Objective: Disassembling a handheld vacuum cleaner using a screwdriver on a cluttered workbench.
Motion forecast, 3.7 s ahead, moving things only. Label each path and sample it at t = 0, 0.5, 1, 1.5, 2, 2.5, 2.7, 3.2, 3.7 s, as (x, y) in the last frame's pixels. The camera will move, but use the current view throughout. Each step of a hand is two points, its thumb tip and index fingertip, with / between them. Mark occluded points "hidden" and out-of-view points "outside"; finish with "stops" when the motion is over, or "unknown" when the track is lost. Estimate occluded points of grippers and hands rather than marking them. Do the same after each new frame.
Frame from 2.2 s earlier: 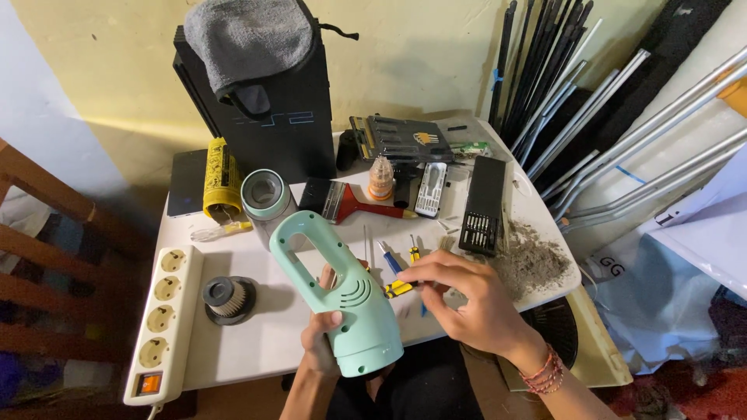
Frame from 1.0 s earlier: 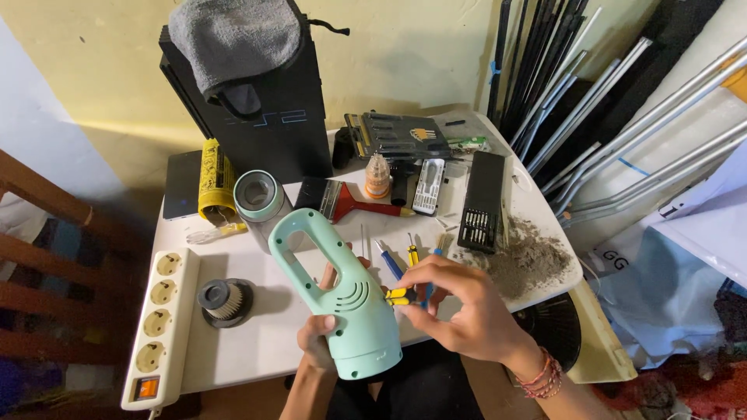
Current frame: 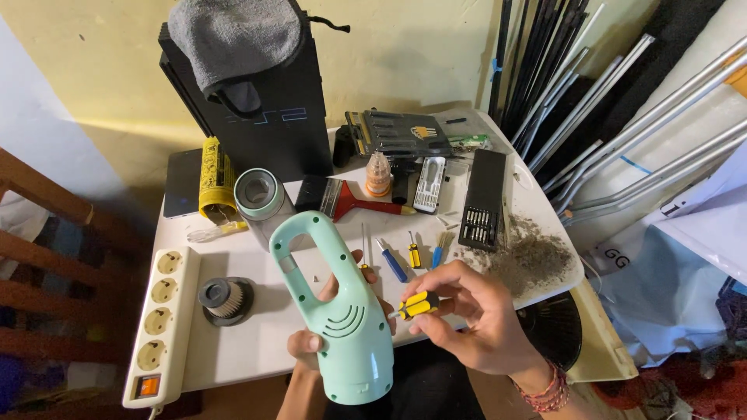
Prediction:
mint green handheld vacuum body: (338, 312) (345, 305) (356, 293) (348, 303) (337, 326) (349, 318) (353, 303) (355, 292) (354, 285)
stubby yellow and black screwdriver: (417, 306) (400, 315) (426, 285) (447, 268) (430, 298) (425, 309) (412, 315) (413, 302) (408, 288)
left hand: (318, 338)/(357, 251) (328, 332)/(356, 253) (348, 322)/(367, 255) (329, 332)/(362, 251) (308, 359)/(363, 258) (326, 345)/(369, 256) (334, 333)/(365, 251) (347, 317)/(362, 253) (358, 303)/(357, 250)
right hand: (423, 322)/(423, 295) (402, 330)/(401, 300) (425, 299)/(425, 276) (452, 275)/(444, 259) (437, 301)/(425, 285) (426, 318)/(420, 296) (415, 326)/(408, 303) (409, 312)/(401, 298) (407, 292)/(399, 285)

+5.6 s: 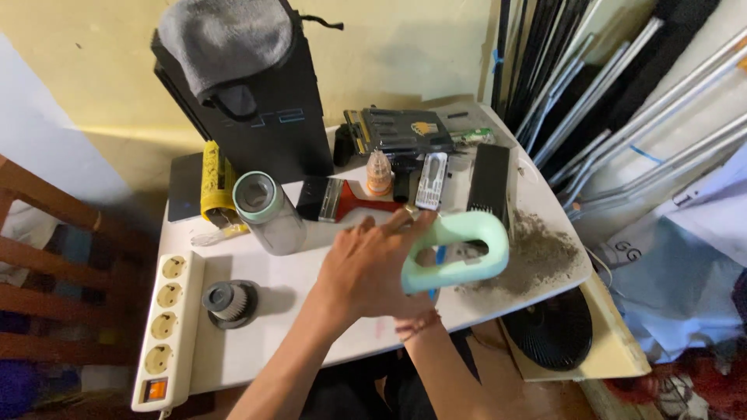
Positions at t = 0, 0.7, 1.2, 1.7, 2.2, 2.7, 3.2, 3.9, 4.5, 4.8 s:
mint green handheld vacuum body: (449, 257) (303, 231) (285, 278) (317, 273) (354, 258) (360, 266) (360, 268) (366, 269) (362, 273) (350, 276)
stubby yellow and black screwdriver: hidden (387, 245) (362, 261) (378, 277) stops
left hand: (418, 293)/(425, 203) (327, 270)/(323, 212) (278, 312)/(305, 235) (289, 274)/(323, 237) (329, 254)/(352, 235) (353, 261)/(372, 241) (347, 264)/(369, 243) (363, 283)/(371, 254) (355, 289)/(364, 261) (338, 290)/(352, 267)
right hand: (417, 230)/(396, 215) (390, 226)/(375, 242) (344, 245)/(349, 250) (373, 247)/(380, 243) (358, 309)/(362, 247) (368, 311)/(363, 253) (371, 311)/(364, 258) (379, 308)/(367, 257) (374, 316)/(365, 262) (354, 319)/(357, 263)

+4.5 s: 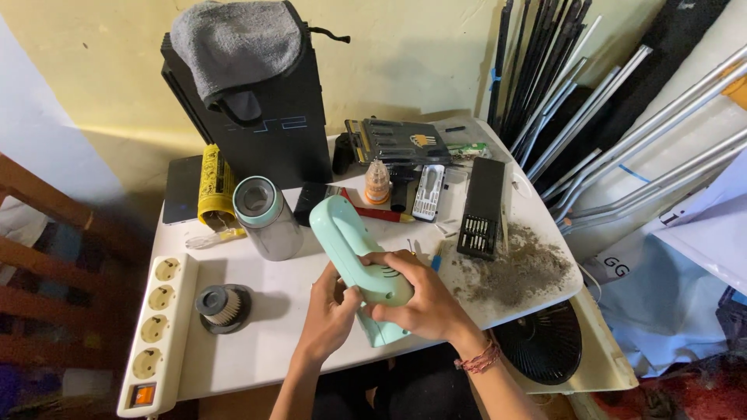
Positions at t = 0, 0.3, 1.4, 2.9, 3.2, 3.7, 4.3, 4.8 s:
mint green handheld vacuum body: (362, 272) (350, 275) (322, 305) (355, 314) (351, 304) (351, 323) (355, 330) (359, 330)
long yellow-handled screwdriver: (351, 281) (351, 281) (351, 281) (407, 264) (408, 275) (413, 303) (416, 307) (418, 308)
left hand: (354, 288)/(364, 260) (336, 288)/(350, 267) (277, 301)/(310, 283) (298, 308)/(348, 302) (293, 302)/(342, 287) (298, 316)/(336, 310) (306, 334)/(339, 332) (306, 341)/(345, 338)
right hand: (373, 315)/(365, 261) (354, 317)/(357, 263) (365, 284)/(367, 264) (408, 278)/(400, 278) (401, 297)/(407, 290) (407, 322)/(411, 313) (412, 340)/(414, 322) (418, 342)/(418, 321)

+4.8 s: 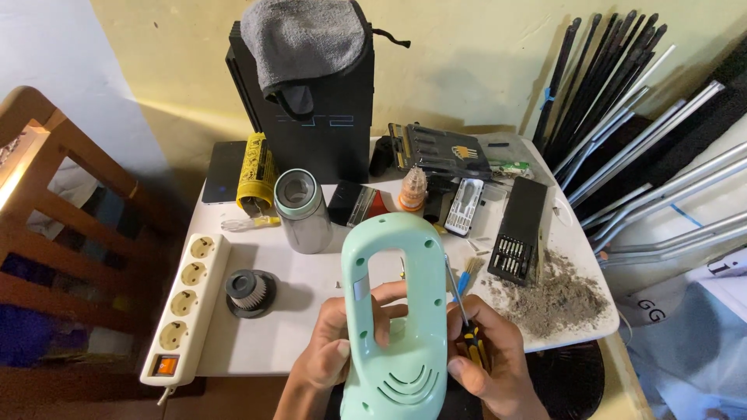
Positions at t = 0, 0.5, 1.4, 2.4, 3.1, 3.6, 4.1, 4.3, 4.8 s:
mint green handheld vacuum body: (394, 338) (406, 322) (385, 266) (385, 268) (382, 283) (373, 278) (375, 282) (375, 283) (366, 275)
long yellow-handled screwdriver: (467, 327) (471, 307) (458, 351) (447, 331) (445, 331) (431, 332) (441, 331) (440, 330) (425, 328)
left hand: (345, 342)/(380, 344) (364, 323)/(398, 293) (386, 278)/(382, 254) (383, 275)/(373, 255) (381, 290)/(377, 281) (375, 287)/(367, 279) (376, 293)/(370, 283) (376, 293)/(370, 284) (369, 287)/(362, 277)
right hand: (455, 360)/(453, 338) (463, 327)/(457, 320) (446, 353)/(437, 320) (446, 350)/(433, 315) (450, 349)/(432, 316) (433, 348)/(421, 316) (444, 343)/(423, 314) (444, 340)/(424, 314) (424, 346)/(412, 314)

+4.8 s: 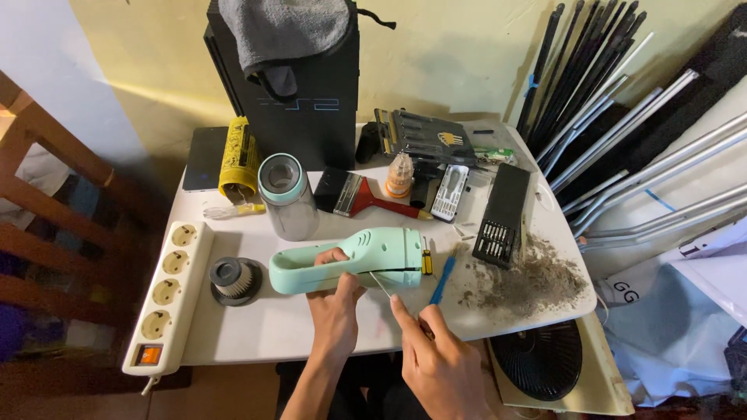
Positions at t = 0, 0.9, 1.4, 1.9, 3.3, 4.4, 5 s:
mint green handheld vacuum body: (350, 261) (354, 262) (350, 259) (352, 261) (365, 263) (371, 272) (385, 281)
long yellow-handled screwdriver: (409, 313) (415, 316) (407, 318) (465, 334) (455, 330) (469, 333) (474, 334)
left hand: (354, 273)/(346, 264) (362, 278)/(353, 269) (357, 271)/(347, 262) (342, 273)/(339, 255) (340, 238)/(373, 219) (364, 247)/(405, 235) (366, 258)/(414, 253)
right hand: (408, 330)/(396, 299) (417, 333)/(402, 303) (410, 336)/(397, 301) (451, 339)/(438, 301) (455, 337)/(442, 312) (472, 341)/(459, 314) (459, 332)/(447, 308)

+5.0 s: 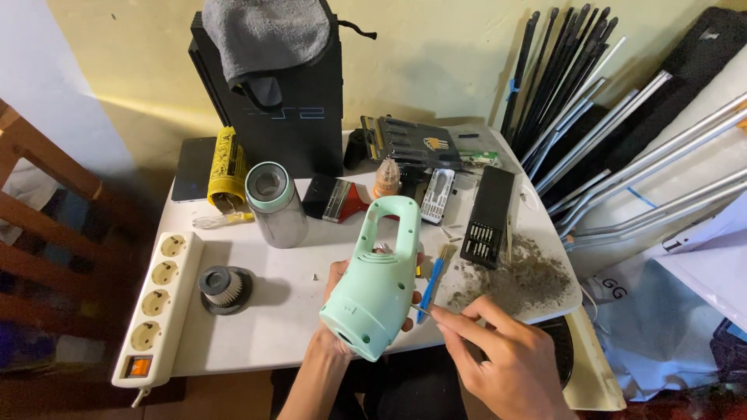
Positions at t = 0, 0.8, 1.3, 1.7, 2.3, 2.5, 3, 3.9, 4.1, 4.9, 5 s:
mint green handheld vacuum body: (375, 282) (373, 285) (365, 292) (356, 293) (361, 308) (361, 279) (365, 237) (370, 243) (367, 239) (351, 237) (355, 239)
long yellow-handled screwdriver: (460, 331) (456, 332) (454, 342) (488, 281) (458, 296) (457, 286) (439, 272) (449, 280) (454, 272) (464, 321) (468, 320)
left hand: (356, 261)/(402, 254) (355, 260)/(394, 249) (343, 267)/(378, 264) (347, 275)/(383, 259) (334, 269)/(375, 292) (325, 265)/(359, 277) (377, 270)/(390, 261) (388, 276)/(396, 271) (387, 270)/(394, 265) (372, 262)/(375, 255) (379, 263)/(381, 259)
right hand: (446, 330)/(434, 307) (446, 331)/(439, 308) (444, 343)/(439, 323) (477, 284)/(481, 294) (422, 322)/(413, 278) (418, 309)/(419, 267) (399, 282)/(412, 256) (408, 289)/(442, 291) (410, 285)/(446, 287) (447, 319)/(446, 316) (453, 321)/(449, 316)

